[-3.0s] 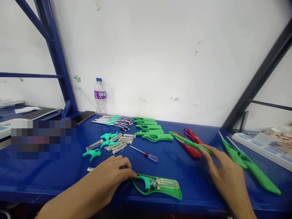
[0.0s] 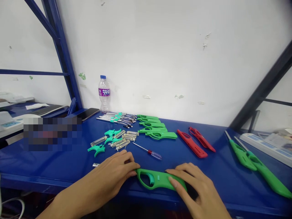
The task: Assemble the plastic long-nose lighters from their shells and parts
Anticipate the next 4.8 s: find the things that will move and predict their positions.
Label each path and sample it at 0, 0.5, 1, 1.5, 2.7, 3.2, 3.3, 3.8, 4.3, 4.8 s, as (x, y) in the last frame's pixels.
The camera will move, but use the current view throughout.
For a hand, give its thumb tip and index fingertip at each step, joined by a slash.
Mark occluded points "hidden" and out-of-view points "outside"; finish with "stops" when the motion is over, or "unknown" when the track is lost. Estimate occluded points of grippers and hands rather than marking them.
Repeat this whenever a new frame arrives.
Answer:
right hand: (171, 179)/(165, 172) (171, 178)/(165, 171) (171, 179)/(166, 173) (170, 179)/(165, 174) (172, 177)/(166, 173) (170, 184)/(166, 173) (170, 184)/(166, 173) (172, 185)/(167, 173) stops

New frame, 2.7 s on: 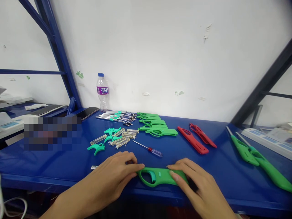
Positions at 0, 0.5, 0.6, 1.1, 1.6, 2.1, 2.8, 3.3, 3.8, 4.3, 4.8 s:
green lighter shell cover: (162, 176) (162, 177) (162, 177) (162, 177) (162, 177) (162, 177) (162, 177) (163, 177) (166, 170) (174, 159) (168, 162)
left hand: (132, 171)/(147, 170) (132, 172)/(146, 170) (131, 172)/(146, 170) (131, 172)/(146, 169) (132, 172)/(147, 171) (133, 171)/(147, 171) (144, 187)/(148, 169) (143, 185)/(150, 168) (140, 182)/(144, 152) (139, 172)/(148, 174) (140, 171)/(144, 175)
right hand: (173, 174)/(167, 170) (171, 181)/(166, 170) (171, 180)/(166, 170) (173, 181)/(167, 170) (172, 181)/(165, 168) (171, 183)/(166, 170) (170, 183)/(167, 172) (172, 180)/(168, 170) (180, 175)/(176, 165) (185, 169)/(181, 159) (180, 169)/(176, 159)

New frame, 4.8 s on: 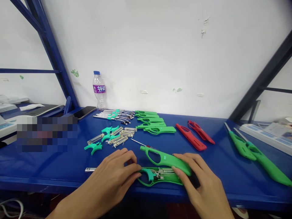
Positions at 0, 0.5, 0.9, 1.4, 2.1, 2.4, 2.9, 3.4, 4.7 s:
green lighter shell cover: (166, 159) (166, 160) (166, 161) (166, 161) (167, 166) (161, 177) stops
green lighter body with metal nozzle: (156, 175) (156, 176) (156, 176) (156, 176) (155, 178) stops
left hand: (138, 170)/(142, 173) (138, 170)/(142, 176) (138, 169)/(141, 174) (130, 167)/(136, 173) (130, 169)/(135, 168) (129, 170)/(139, 164) (130, 168)/(139, 170) (130, 167)/(138, 169) (129, 167)/(137, 174)
right hand: (177, 166)/(174, 156) (177, 167)/(173, 156) (176, 167)/(173, 157) (176, 168)/(172, 157) (179, 173)/(175, 163) (170, 182)/(168, 170) (169, 181)/(167, 168) (170, 180)/(166, 168) (170, 183)/(164, 168)

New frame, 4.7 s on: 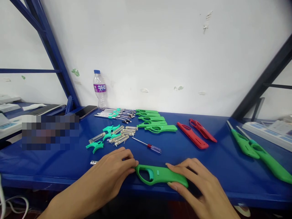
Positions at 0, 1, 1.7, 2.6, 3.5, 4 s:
green lighter shell cover: (161, 175) (163, 173) (164, 175) (158, 173) (166, 166) (163, 165)
green lighter body with metal nozzle: (157, 179) (159, 176) (159, 178) (157, 177) (162, 169) (159, 168)
left hand: (130, 165)/(138, 173) (139, 171)/(145, 168) (140, 170)/(148, 171) (141, 170)/(150, 166) (138, 165)/(151, 156) (139, 162)/(147, 158)
right hand: (171, 181)/(165, 166) (172, 181)/(167, 167) (173, 181)/(168, 170) (164, 173)/(156, 166) (172, 172)/(172, 165) (176, 174)/(169, 163)

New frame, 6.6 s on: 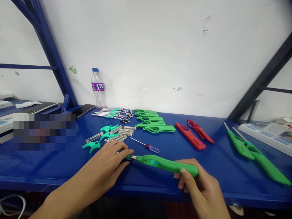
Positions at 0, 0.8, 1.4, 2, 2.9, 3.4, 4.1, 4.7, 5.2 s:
green lighter shell cover: (165, 163) (167, 170) (166, 173) (170, 177) (155, 170) (148, 173) (137, 172) stops
green lighter body with metal nozzle: (161, 165) (162, 171) (161, 174) (164, 177) (152, 166) (147, 170) (139, 166) stops
left hand: (126, 159)/(135, 153) (127, 165)/(139, 158) (134, 164)/(137, 162) (130, 165)/(141, 164) (129, 165)/(136, 164) (127, 169)/(131, 170) (124, 152)/(129, 148) (122, 149)/(121, 153) (115, 155)/(116, 162)
right hand: (180, 166)/(174, 171) (181, 178)/(173, 172) (173, 179)/(166, 165) (178, 185)/(169, 169) (173, 176)/(167, 165) (176, 181)/(156, 167) (160, 149)/(150, 141) (151, 148)/(153, 146) (155, 142)/(156, 144)

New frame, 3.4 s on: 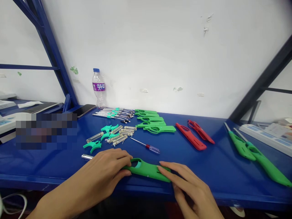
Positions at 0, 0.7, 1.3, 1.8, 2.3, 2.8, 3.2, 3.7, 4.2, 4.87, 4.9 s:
green lighter shell cover: (149, 173) (138, 172) stops
green lighter body with metal nozzle: (148, 170) (139, 166) stops
screwdriver with purple and red handle: (147, 147) (147, 147) (146, 146) (148, 142) (150, 130) (147, 130) (141, 135) (141, 135) (139, 138) (173, 144) (176, 144)
left hand: (128, 169)/(131, 170) (124, 152)/(129, 148) (122, 149)/(122, 153) (115, 155)/(117, 162) (117, 148)/(114, 156) (127, 151)/(129, 156) (130, 151)/(132, 157) (132, 153)/(134, 156) (133, 156)/(137, 159) (155, 161)/(157, 166) (156, 160)/(159, 165)
right hand: (176, 182)/(156, 167) (161, 149)/(150, 141) (151, 149)/(153, 146) (156, 142)/(156, 144) (156, 124)/(156, 125) (160, 120)/(160, 110) (154, 127)/(152, 117) (153, 126)/(150, 116) (151, 129)/(145, 121) (166, 136)/(167, 129) (168, 136)/(169, 129)

